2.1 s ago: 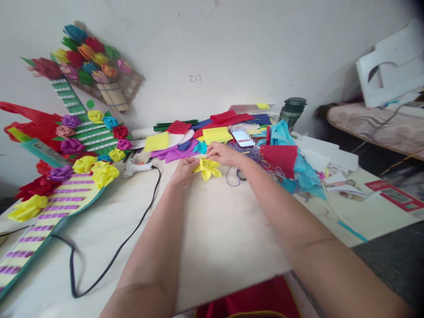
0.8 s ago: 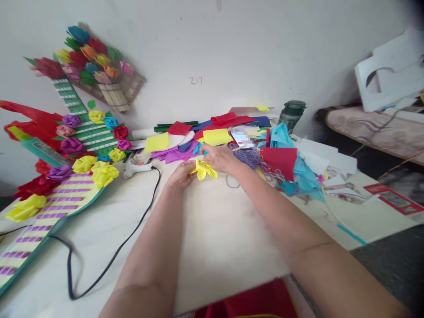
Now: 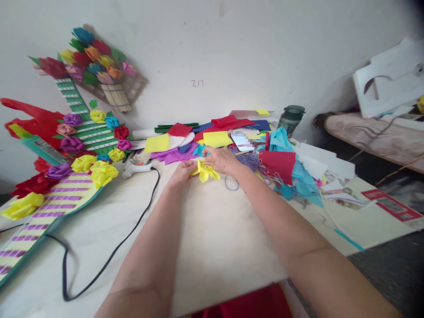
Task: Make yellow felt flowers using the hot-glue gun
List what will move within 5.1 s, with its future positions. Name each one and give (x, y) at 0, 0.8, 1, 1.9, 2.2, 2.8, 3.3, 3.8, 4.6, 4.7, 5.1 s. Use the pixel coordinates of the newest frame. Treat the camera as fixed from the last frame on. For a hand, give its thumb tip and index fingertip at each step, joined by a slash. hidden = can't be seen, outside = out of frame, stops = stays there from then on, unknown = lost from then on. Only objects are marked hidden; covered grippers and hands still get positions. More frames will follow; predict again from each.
left hand: (203, 166)/(201, 168) (201, 163)/(199, 165) (202, 163)/(200, 167) (205, 159)/(205, 161) (206, 158)/(205, 160) (205, 162)/(202, 164) (205, 162)/(203, 164) (204, 163)/(202, 164) (202, 161)/(199, 163) stops
right hand: (206, 161)/(203, 162) (204, 161)/(205, 164) (205, 163)/(206, 164) (209, 159)/(208, 163) (209, 158)/(207, 162) (208, 161)/(207, 163) (210, 162)/(209, 165) (209, 162)/(208, 165) (240, 145)/(249, 143) (238, 145)/(247, 142) (234, 143)/(243, 140)

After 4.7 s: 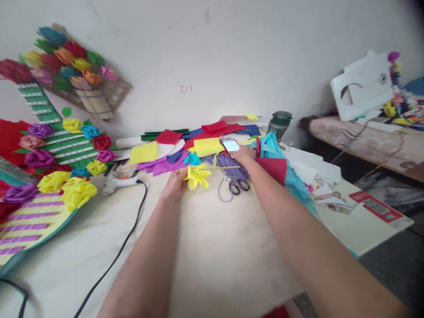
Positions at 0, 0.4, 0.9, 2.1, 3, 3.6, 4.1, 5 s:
yellow felt flower: (197, 178) (196, 176) (196, 176) (194, 174) (194, 173) (193, 171) (191, 168) (197, 169)
thin wooden stick: (215, 169) (215, 167) (214, 167) (206, 165) (204, 164) (204, 163) (202, 155) (205, 153)
left hand: (193, 171)/(190, 173) (190, 170)/(189, 172) (190, 170)/(189, 172) (189, 167)/(188, 167) (188, 168)/(187, 167) (186, 166)/(185, 167) (183, 163)/(182, 164) (185, 161)/(185, 161)
right hand: (230, 151)/(239, 148) (225, 149)/(235, 146) (226, 150)/(234, 145) (201, 165)/(198, 167) (205, 163)/(204, 165) (210, 163)/(211, 165) (203, 163)/(212, 168) (208, 162)/(210, 166)

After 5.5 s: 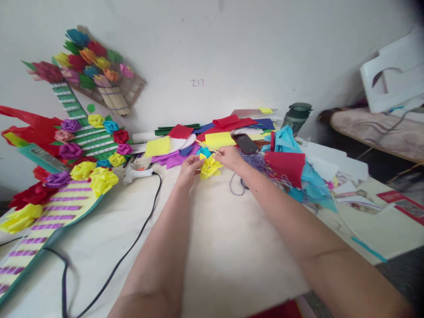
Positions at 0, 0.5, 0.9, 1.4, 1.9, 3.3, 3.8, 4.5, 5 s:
yellow felt flower: (209, 166) (211, 169) (212, 172) (212, 174) (209, 173) stops
thin wooden stick: (212, 150) (210, 151) (208, 151) (206, 153) (206, 155) (211, 157) (211, 159) stops
left hand: (207, 159)/(202, 159) (207, 163)/(206, 153) (207, 164)/(209, 159) (213, 166)/(208, 166) (209, 165)/(202, 164) (212, 165)/(205, 163) (213, 168)/(208, 167) (205, 162)/(205, 165) (206, 162)/(205, 165)
right hand: (216, 156)/(218, 162) (215, 155)/(216, 161) (214, 157)/(215, 160) (212, 158)/(213, 161) (208, 157)/(209, 160) (211, 159)/(206, 157) (212, 160)/(205, 158) stops

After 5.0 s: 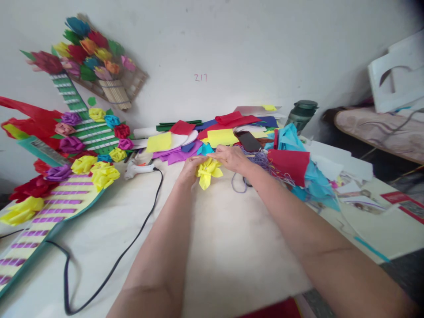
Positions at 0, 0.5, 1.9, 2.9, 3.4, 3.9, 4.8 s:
right hand: (216, 157)/(208, 157) (212, 154)/(207, 155) (214, 158)/(211, 160) (215, 159)/(211, 159) (213, 158)/(211, 162) (215, 159)/(214, 163) (216, 162)/(217, 166)

